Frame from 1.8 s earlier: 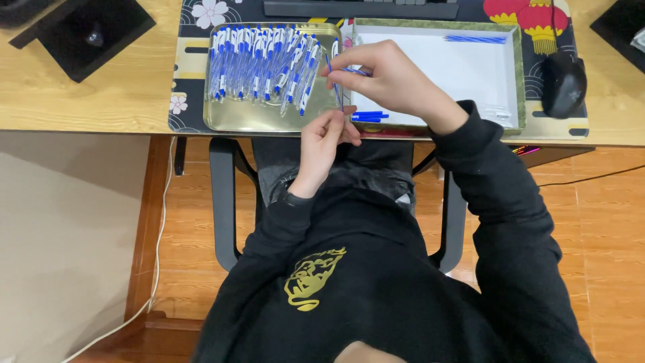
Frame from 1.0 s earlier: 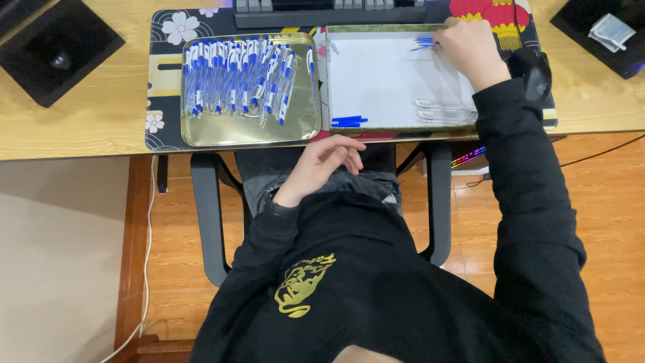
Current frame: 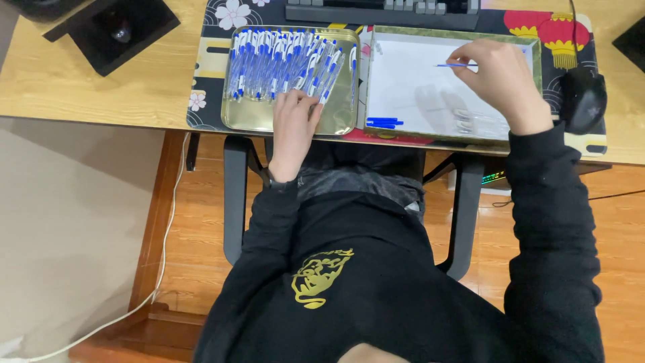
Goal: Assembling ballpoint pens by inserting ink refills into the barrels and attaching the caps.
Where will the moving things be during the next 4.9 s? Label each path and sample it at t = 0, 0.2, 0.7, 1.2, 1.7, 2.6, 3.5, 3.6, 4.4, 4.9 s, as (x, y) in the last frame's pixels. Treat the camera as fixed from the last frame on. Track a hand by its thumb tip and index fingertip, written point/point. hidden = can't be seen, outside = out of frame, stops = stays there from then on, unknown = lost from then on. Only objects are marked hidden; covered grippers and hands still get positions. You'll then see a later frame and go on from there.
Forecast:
thin blue ink refill: (459, 66) (447, 82) (430, 122) (421, 137) (443, 140) (459, 124) (403, 160) stops
clear ballpoint pen barrel with white clip: (332, 78) (329, 86) (329, 80) (325, 79) (406, 146) (395, 130) (353, 110) (353, 110) (348, 115) (355, 111)
left hand: (321, 107)/(318, 100) (330, 110)/(317, 104) (325, 108)/(320, 108) (322, 97)/(319, 99) (387, 152)/(392, 135) (386, 148)/(386, 133) (363, 122)/(365, 106) (362, 124)/(364, 105) (369, 123)/(367, 107) (375, 127)/(377, 114)
right hand: (456, 65)/(455, 63) (441, 79)/(437, 76) (410, 109)/(405, 107) (397, 125)/(391, 125) (423, 126)/(414, 135) (449, 121)/(421, 103) (378, 140)/(375, 132) (380, 137)/(376, 128) stops

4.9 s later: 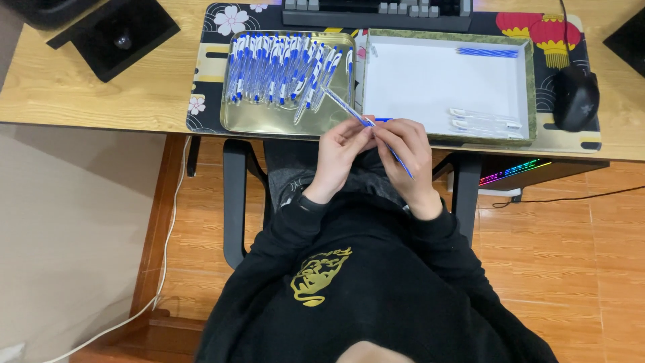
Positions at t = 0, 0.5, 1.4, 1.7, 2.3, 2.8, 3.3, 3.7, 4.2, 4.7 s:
thin blue ink refill: (396, 157) (416, 145) (441, 124) (418, 135) (454, 127) (538, 47) (381, 98) (380, 98) (362, 144) (403, 91)
clear ballpoint pen barrel with white clip: (348, 108) (362, 126) (390, 180) (386, 146) (385, 152) (361, 126) (347, 132) (345, 141) (341, 122) (387, 97)
short blue pen cap piece: hidden hidden hidden (394, 141) (409, 138) (500, 52) (377, 118) hidden hidden hidden
left hand: (370, 128)/(373, 115) (380, 145)/(377, 129) (386, 163)/(391, 163) (387, 153)/(387, 135) (389, 152)/(399, 139) (361, 128)/(371, 117) (346, 119)/(355, 107) (345, 115)/(352, 104) (324, 108)/(321, 95) (349, 119)/(350, 107)
right hand: (376, 135)/(373, 128) (385, 137)/(383, 133) (408, 137)/(403, 139) (382, 146)/(385, 133) (419, 131)/(415, 128) (499, 58)/(502, 54) (372, 115)/(373, 107) (368, 110)/(368, 107) (359, 158)/(364, 149) (374, 105)/(374, 94)

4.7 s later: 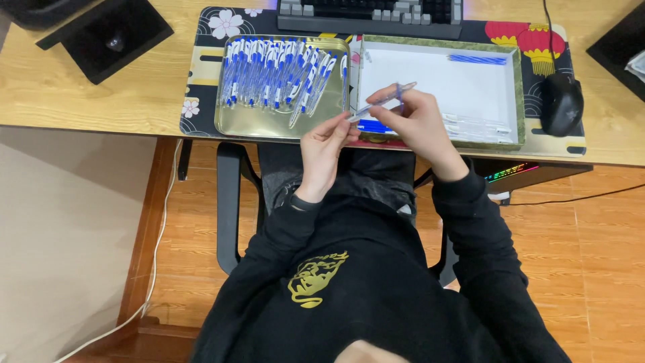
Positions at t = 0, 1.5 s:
thin blue ink refill: (399, 96) (394, 67)
clear ballpoint pen barrel with white clip: (383, 101) (362, 72)
left hand: (346, 123)/(347, 111) (357, 128)/(360, 119)
right hand: (370, 109)/(371, 98) (361, 95)/(360, 87)

